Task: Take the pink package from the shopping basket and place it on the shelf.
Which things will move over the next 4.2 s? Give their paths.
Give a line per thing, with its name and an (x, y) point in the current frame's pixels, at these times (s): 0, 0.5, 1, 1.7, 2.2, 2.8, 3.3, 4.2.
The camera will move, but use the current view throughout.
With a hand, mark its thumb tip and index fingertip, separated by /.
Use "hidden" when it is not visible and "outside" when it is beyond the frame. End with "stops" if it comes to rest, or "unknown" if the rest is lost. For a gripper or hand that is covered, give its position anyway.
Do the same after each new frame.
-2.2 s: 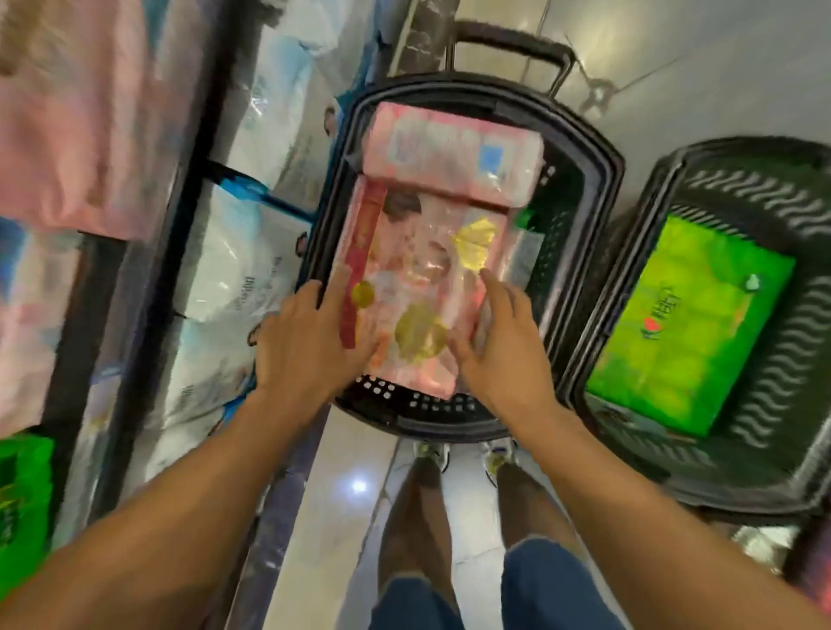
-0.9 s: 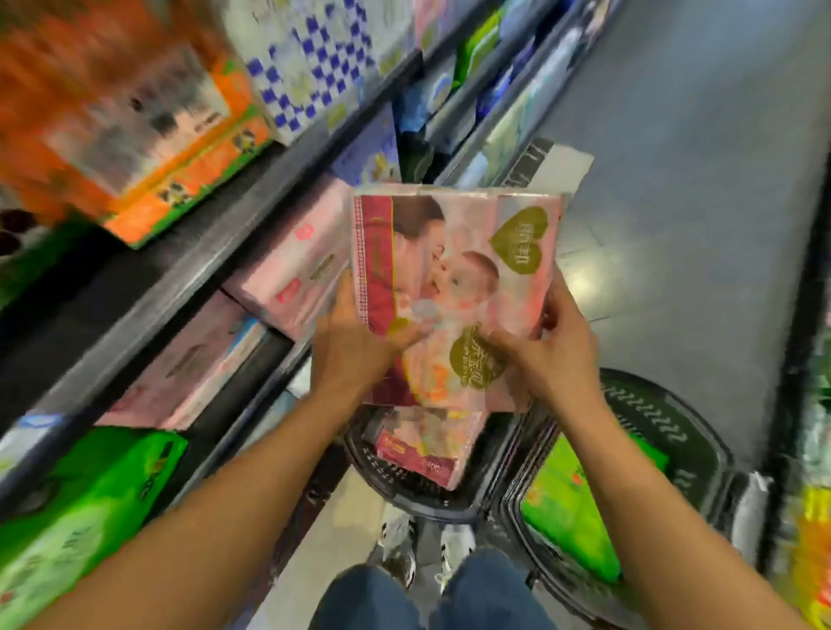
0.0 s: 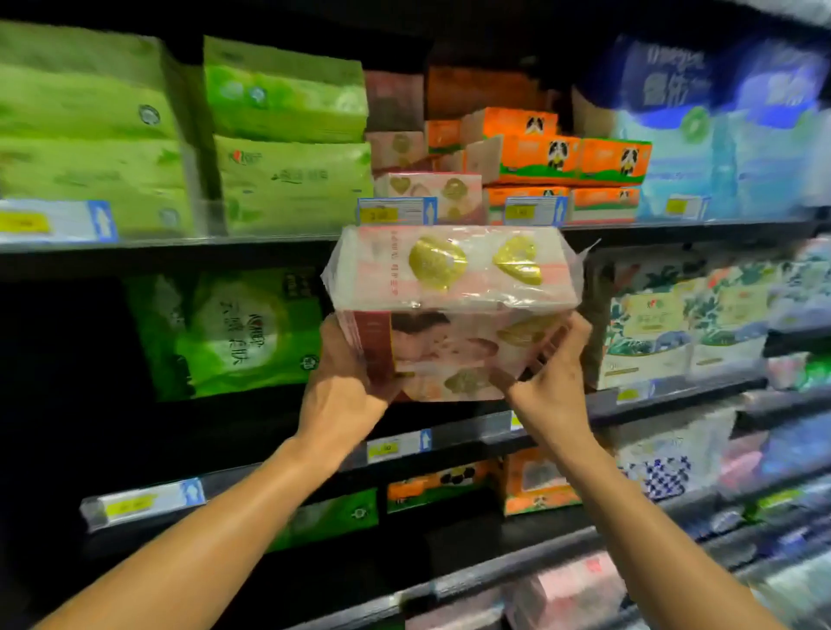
pink mother-and-baby tissue pack: (454, 312) (353, 360) (394, 335) (381, 314) stops
left hand: (404, 380)/(363, 377) (329, 403)/(270, 318) (356, 394)/(350, 325) (351, 361)/(351, 312) (384, 362)/(373, 345) (607, 533)/(605, 491) outside outside
right hand: (482, 361)/(544, 313) (381, 380)/(427, 313) (440, 358)/(433, 337) (407, 330)/(395, 283) (447, 361)/(460, 336) outside/(817, 583) outside outside

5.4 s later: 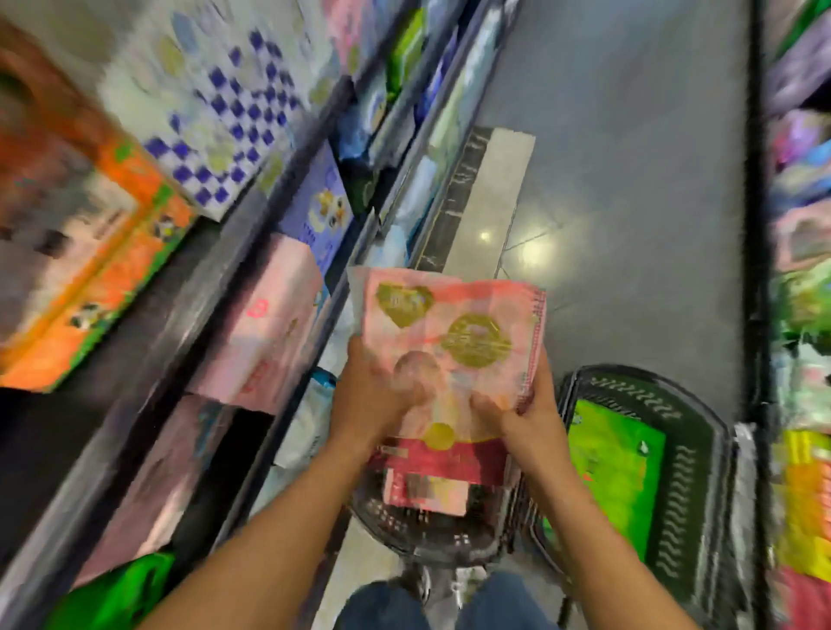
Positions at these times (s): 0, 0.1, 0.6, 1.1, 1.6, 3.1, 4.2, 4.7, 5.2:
pink baby tissue pack with gold heart: (448, 374) (456, 326) hidden hidden hidden hidden hidden hidden hidden
left hand: (431, 389)/(386, 351) (441, 353)/(380, 298) unknown
right hand: (469, 401)/(521, 343) (487, 364)/(543, 296) unknown

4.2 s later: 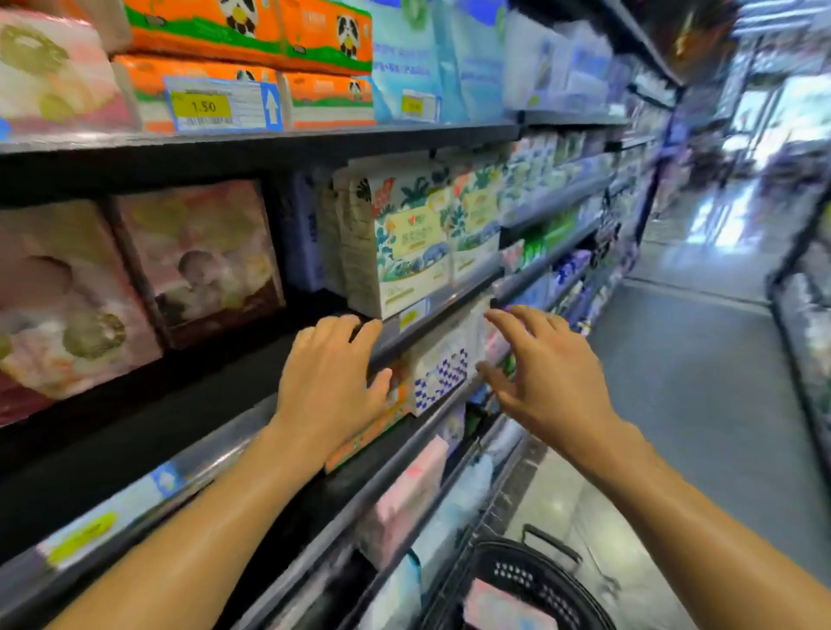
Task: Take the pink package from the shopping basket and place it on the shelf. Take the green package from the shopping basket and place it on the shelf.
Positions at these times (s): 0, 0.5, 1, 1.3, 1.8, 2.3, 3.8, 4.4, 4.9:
left hand: (384, 380)/(370, 340) (533, 571)/(529, 513) outside outside outside outside outside outside (800, 533)/outside
right hand: (479, 365)/(491, 316) outside/(721, 582) outside outside outside outside outside outside outside

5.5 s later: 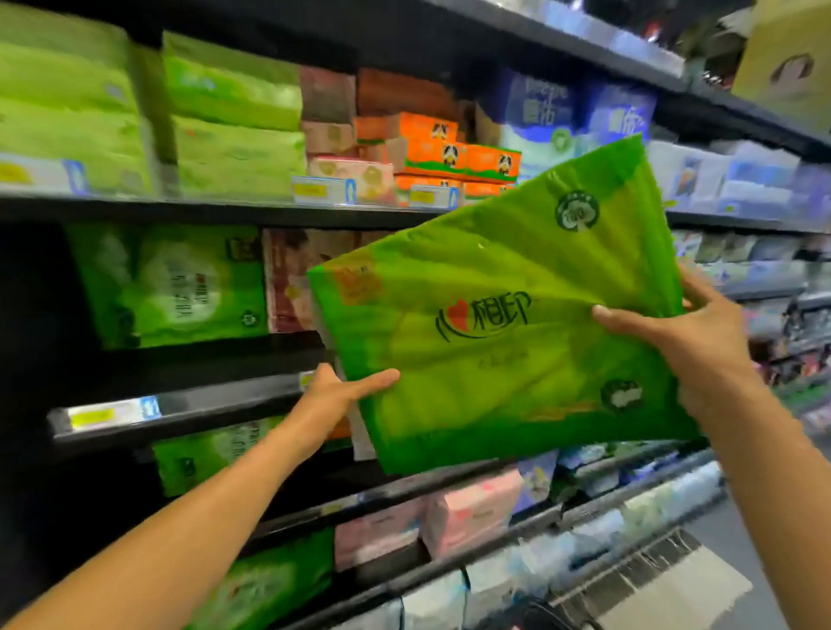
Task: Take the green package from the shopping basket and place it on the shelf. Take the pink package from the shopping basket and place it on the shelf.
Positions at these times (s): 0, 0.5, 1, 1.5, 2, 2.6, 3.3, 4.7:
large green tissue pack: (513, 318) (247, 273) (209, 293) (187, 310) (191, 304) (189, 294) (175, 297) (175, 297)
left hand: (403, 377)/(362, 357) (113, 329)/(78, 277) (103, 344)/(51, 305) (110, 334)/(6, 285) (149, 387)/(162, 293) (152, 359)/(160, 276) (245, 349)/(240, 322) outside
right hand: (597, 321)/(625, 262) (339, 299)/(379, 246) (291, 319)/(314, 285) (266, 335)/(297, 286) (273, 355)/(266, 287) (252, 332)/(242, 262) (339, 346)/(361, 319) outside

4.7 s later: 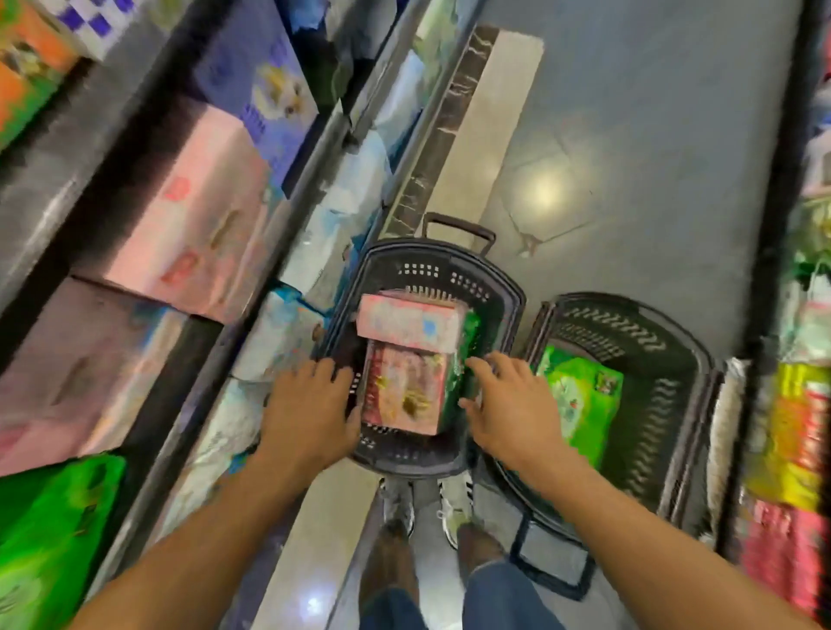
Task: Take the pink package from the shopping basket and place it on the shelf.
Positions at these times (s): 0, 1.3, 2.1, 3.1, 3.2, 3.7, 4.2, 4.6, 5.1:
pink mother-and-baby tissue pack: (405, 387) (406, 385) (355, 275) hidden hidden hidden hidden hidden hidden
left hand: (353, 422)/(335, 398) (396, 396)/(381, 387) (329, 307)/(276, 292) unknown
right hand: (462, 410)/(474, 369) (413, 392)/(440, 388) (389, 287)/(445, 236) unknown

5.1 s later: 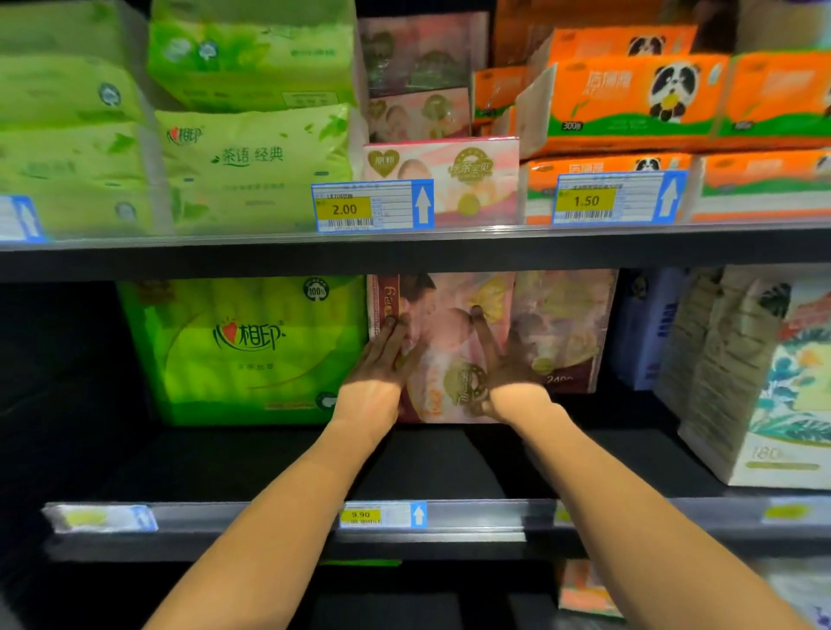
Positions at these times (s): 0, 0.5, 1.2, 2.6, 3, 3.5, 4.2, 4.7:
pink baby tissue pack with gold heart: outside outside outside outside outside outside outside (742, 424)
left hand: (384, 434)/(411, 357) (449, 425)/(442, 387) outside outside outside outside (830, 558)/(650, 400) (648, 496)/(539, 389)
right hand: (485, 394)/(472, 322) (528, 442)/(553, 386) outside outside outside outside outside (760, 516)/outside

